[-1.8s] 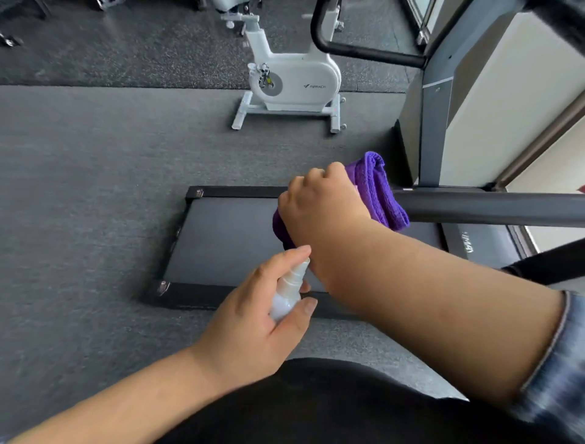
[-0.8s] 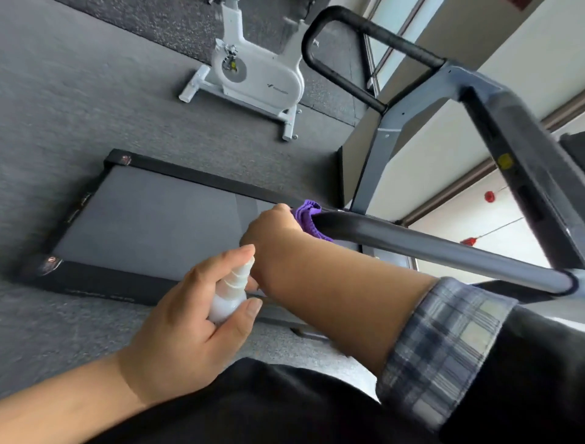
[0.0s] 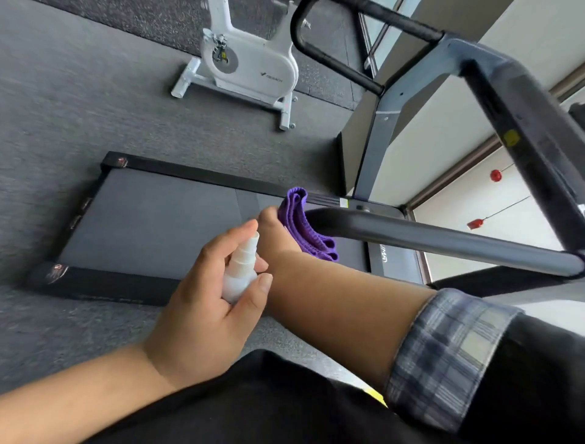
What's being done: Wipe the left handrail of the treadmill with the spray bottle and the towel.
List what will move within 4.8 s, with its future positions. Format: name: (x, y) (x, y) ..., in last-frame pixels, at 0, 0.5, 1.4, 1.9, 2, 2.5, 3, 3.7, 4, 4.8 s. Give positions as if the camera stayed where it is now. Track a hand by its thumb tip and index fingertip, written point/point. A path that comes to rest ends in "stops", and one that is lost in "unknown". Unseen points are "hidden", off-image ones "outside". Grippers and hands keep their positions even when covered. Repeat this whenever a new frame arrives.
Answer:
small white spray bottle: (239, 272) (255, 268) (414, 300) (524, 325) (525, 331) (537, 344) (458, 341) (236, 331) (208, 324) (371, 324)
purple towel: (302, 229) (360, 236) (425, 244) (541, 263) (542, 260) (516, 257) (464, 245) (307, 227) (276, 246) (409, 336)
left hand: (265, 280)/(257, 224) (277, 283)/(276, 225) (420, 328)/(445, 276) (523, 345)/(548, 299) (524, 351)/(547, 303) (532, 357)/(552, 309) (458, 347)/(481, 300) (264, 336)/(263, 283) (238, 330)/(240, 272) (375, 341)/(411, 315)
right hand: (254, 257)/(267, 252) (344, 235)/(357, 196) (428, 222)/(417, 214) (549, 246)/(526, 237) (529, 255)/(512, 241) (503, 267)/(503, 231) (434, 250)/(444, 219) (248, 255)/(249, 246) (228, 285)/(227, 274) (443, 311)/(422, 307)

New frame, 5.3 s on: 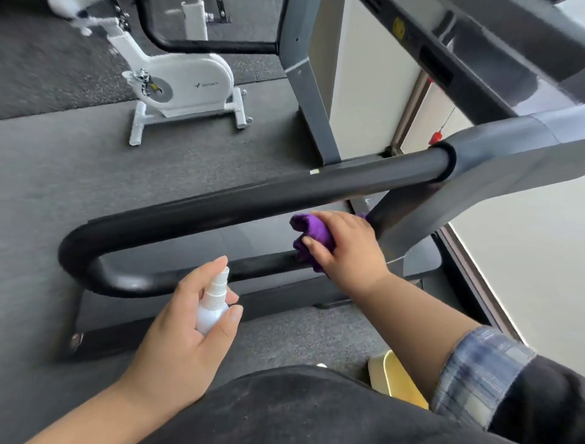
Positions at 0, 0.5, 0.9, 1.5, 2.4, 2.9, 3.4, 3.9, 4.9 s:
small white spray bottle: (212, 305) (237, 316) (237, 320) (207, 325) (178, 339) (98, 361) (47, 369) (26, 370) (151, 321)
purple towel: (316, 240) (304, 259) (316, 253) (241, 265) (168, 282) (158, 284) (129, 282) (116, 279) (237, 268)
left hand: (247, 316)/(234, 274) (266, 322)/(252, 277) (266, 325)/(248, 278) (238, 326)/(217, 280) (211, 338)/(191, 290) (138, 360)/(115, 308) (88, 366)/(72, 312) (67, 370)/(49, 316) (180, 326)/(173, 279)
right hand: (304, 239)/(308, 219) (289, 279)/(284, 230) (309, 226)/(310, 245) (239, 287)/(228, 241) (180, 303)/(155, 258) (152, 301)/(144, 249) (127, 265)/(122, 259) (78, 289)/(106, 266) (246, 282)/(217, 239)

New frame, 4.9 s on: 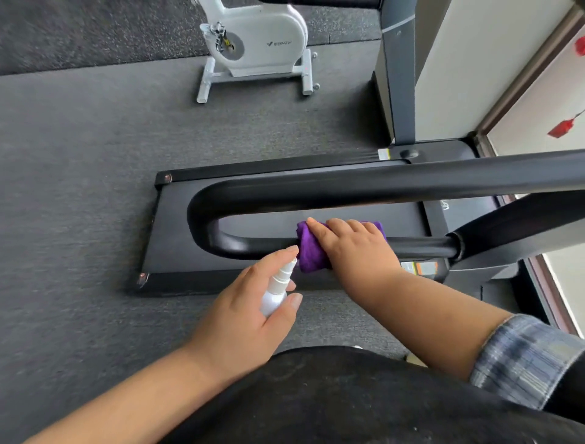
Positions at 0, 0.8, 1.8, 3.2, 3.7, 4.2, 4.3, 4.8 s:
small white spray bottle: (275, 291) (353, 294) (206, 283) (348, 311) (193, 317) (163, 318) (174, 321) (158, 321)
purple towel: (327, 245) (382, 243) (265, 237) (353, 243) (237, 236) (240, 247) (249, 246) (303, 242)
left hand: (298, 301)/(303, 253) (373, 305)/(380, 253) (231, 299)/(239, 251) (365, 318)/(384, 271) (223, 330)/(224, 272) (190, 337)/(202, 285) (196, 343)/(211, 289) (183, 342)/(189, 291)
right hand: (334, 261)/(312, 212) (369, 259)/(360, 218) (231, 262)/(236, 220) (334, 263)/(331, 213) (216, 242)/(239, 193) (242, 257)/(229, 208) (257, 259)/(230, 212) (300, 254)/(300, 203)

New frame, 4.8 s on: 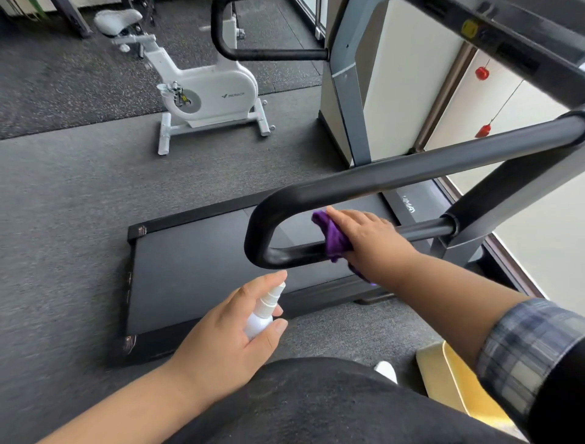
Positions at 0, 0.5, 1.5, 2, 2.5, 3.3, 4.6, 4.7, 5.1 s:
small white spray bottle: (262, 313) (284, 304) (436, 245) (414, 260) (329, 250) (390, 223) (403, 264) (401, 269) (396, 270)
purple towel: (338, 239) (287, 252) (429, 223) (411, 227) (428, 243) (494, 236) (427, 212) (424, 226) (420, 225)
left hand: (286, 330)/(288, 278) (301, 321)/(314, 274) (440, 258)/(459, 213) (424, 264)/(426, 224) (332, 255)/(329, 234) (394, 234)/(388, 211) (410, 270)/(386, 226) (409, 273)/(384, 230) (405, 273)/(378, 232)
right hand: (337, 250)/(329, 206) (290, 279)/(277, 232) (434, 229)/(414, 194) (415, 241)/(389, 216) (428, 251)/(412, 218) (490, 241)/(478, 212) (437, 223)/(417, 193) (431, 240)/(410, 208) (439, 246)/(412, 228)

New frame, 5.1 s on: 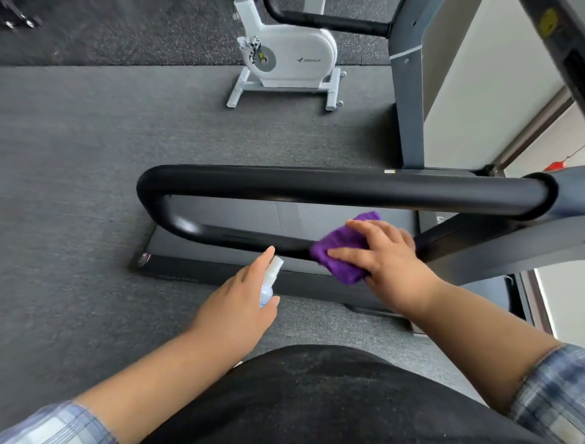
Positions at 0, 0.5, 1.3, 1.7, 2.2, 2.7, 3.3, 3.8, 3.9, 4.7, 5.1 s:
small white spray bottle: (269, 284) (276, 288) (227, 286) (193, 284) (206, 275) (200, 279) (152, 273) (121, 268) (122, 265) (160, 259) (219, 265)
purple towel: (346, 250) (339, 260) (298, 250) (269, 243) (238, 238) (283, 245) (203, 223) (187, 225) (195, 230) (211, 228) (261, 239)
left hand: (279, 290)/(269, 240) (288, 296)/(281, 244) (237, 294)/(240, 247) (204, 294)/(207, 250) (214, 294)/(228, 246) (209, 296)/(216, 252) (161, 290)/(171, 246) (129, 284)/(141, 240) (130, 282)/(141, 238) (166, 274)/(186, 237) (227, 280)/(245, 241)
right hand: (362, 280)/(330, 251) (333, 285)/(329, 245) (288, 265)/(298, 224) (253, 253)/(277, 223) (234, 252)/(245, 219) (269, 259)/(284, 217) (186, 226)/(211, 203) (169, 229)/(198, 210) (181, 241)/(200, 210) (210, 255)/(200, 213) (267, 269)/(254, 226)

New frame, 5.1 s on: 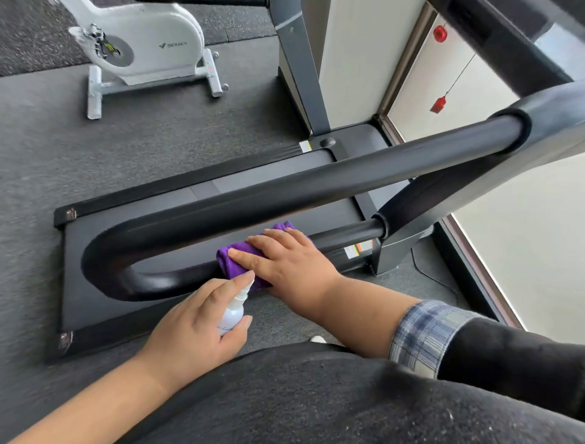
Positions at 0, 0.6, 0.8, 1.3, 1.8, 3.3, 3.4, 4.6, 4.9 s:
small white spray bottle: (233, 309) (307, 300) (290, 315) (232, 377) (279, 341) (272, 337) (284, 325) (244, 349) (157, 409)
purple towel: (250, 258) (339, 237) (326, 239) (204, 271) (268, 255) (244, 267) (272, 256) (334, 240) (267, 259)
left hand: (249, 322)/(250, 269) (319, 310)/(317, 259) (301, 325)/(299, 272) (248, 377)/(232, 319) (294, 347)/(284, 292) (289, 340)/(271, 290) (300, 330)/(286, 279) (263, 355)/(250, 301) (180, 417)/(171, 353)
right hand: (268, 286)/(238, 248) (343, 256)/(328, 213) (316, 273)/(305, 224) (174, 307)/(159, 249) (260, 279)/(239, 241) (245, 286)/(217, 247) (274, 275)/(249, 236) (313, 276)/(308, 232) (244, 294)/(238, 249)

